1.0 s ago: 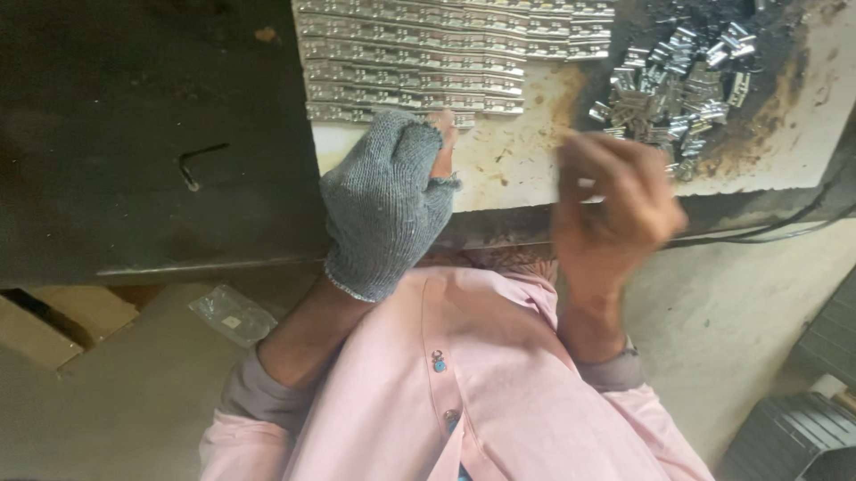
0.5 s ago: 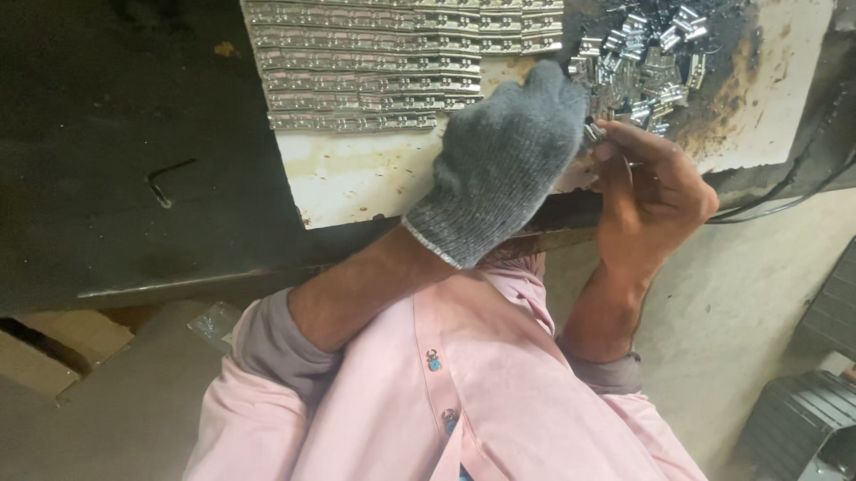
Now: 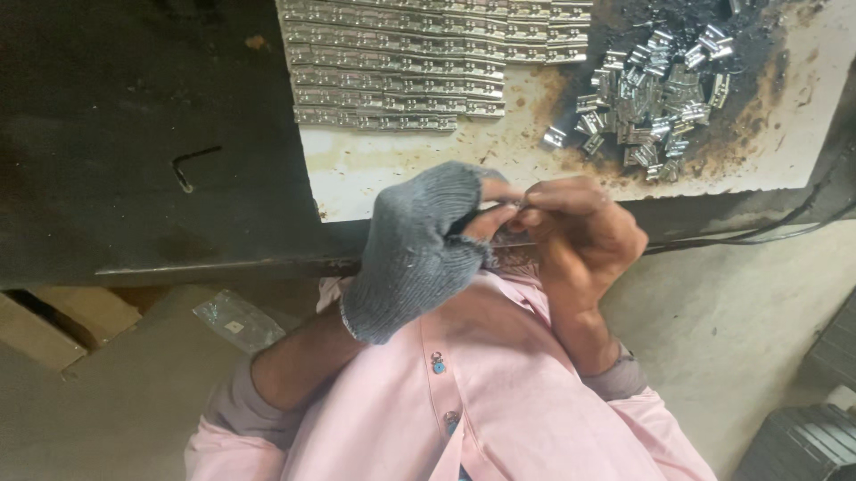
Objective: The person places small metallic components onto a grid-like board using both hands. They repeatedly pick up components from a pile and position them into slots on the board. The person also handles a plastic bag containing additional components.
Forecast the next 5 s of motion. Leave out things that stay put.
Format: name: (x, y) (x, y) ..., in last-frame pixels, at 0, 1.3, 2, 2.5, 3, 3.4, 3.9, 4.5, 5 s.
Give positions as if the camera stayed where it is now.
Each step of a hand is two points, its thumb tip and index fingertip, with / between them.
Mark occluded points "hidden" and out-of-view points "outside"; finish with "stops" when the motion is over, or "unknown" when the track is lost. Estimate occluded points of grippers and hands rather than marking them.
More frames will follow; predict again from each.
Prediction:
small silver metal clip: (516, 204) (462, 163) (480, 123) stops
small silver metal clip: (555, 136) (555, 136) (548, 137) (475, 154) (392, 172) (318, 189) (319, 149) (315, 131) (321, 133)
thin metal wire: (514, 244) hidden hidden hidden (476, 248) hidden hidden hidden hidden
left hand: (506, 210)/(509, 189) (454, 191)/(462, 161) (483, 182)/(502, 142) (469, 203)/(485, 175) (433, 231)/(412, 195) (326, 189)/(320, 179) (328, 163)/(312, 145) (326, 140)/(293, 113) (321, 168)/(288, 155)
right hand: (542, 219)/(540, 197) (520, 179)/(507, 158) (555, 165)/(562, 149) (596, 134)/(607, 120) (505, 219)/(496, 204) (437, 182)/(430, 180) (380, 163)/(348, 136) (364, 151)/(341, 126) (548, 157)/(556, 133)

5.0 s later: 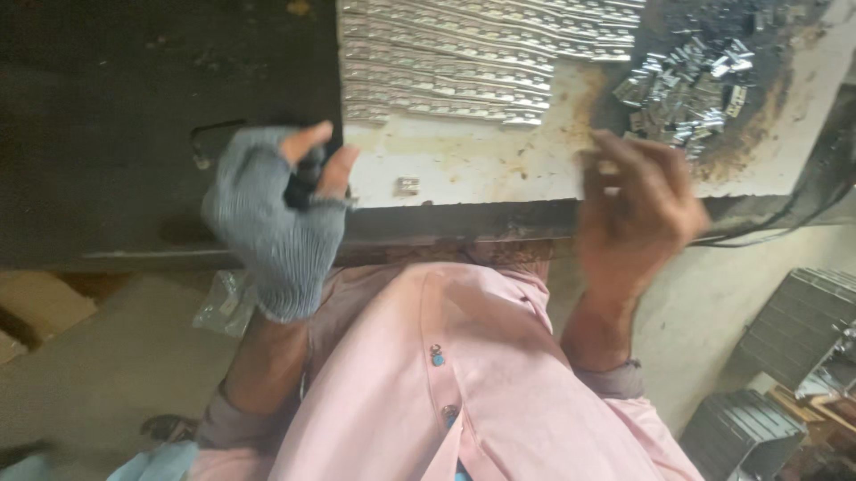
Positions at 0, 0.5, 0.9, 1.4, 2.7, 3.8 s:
small silver metal clip: (407, 186) (408, 187) (412, 167) (408, 133) (395, 121) hidden
left hand: (359, 149)/(329, 133) (403, 195)/(413, 181) (399, 182)/(408, 156) (399, 151)/(409, 114) (618, 106)/(622, 102) (437, 134)/(434, 106)
right hand: (587, 153)/(601, 130) (581, 167)/(582, 164) (473, 187)/(448, 170) (451, 157)/(448, 144) (672, 134)/(685, 126) (469, 136)/(476, 113)

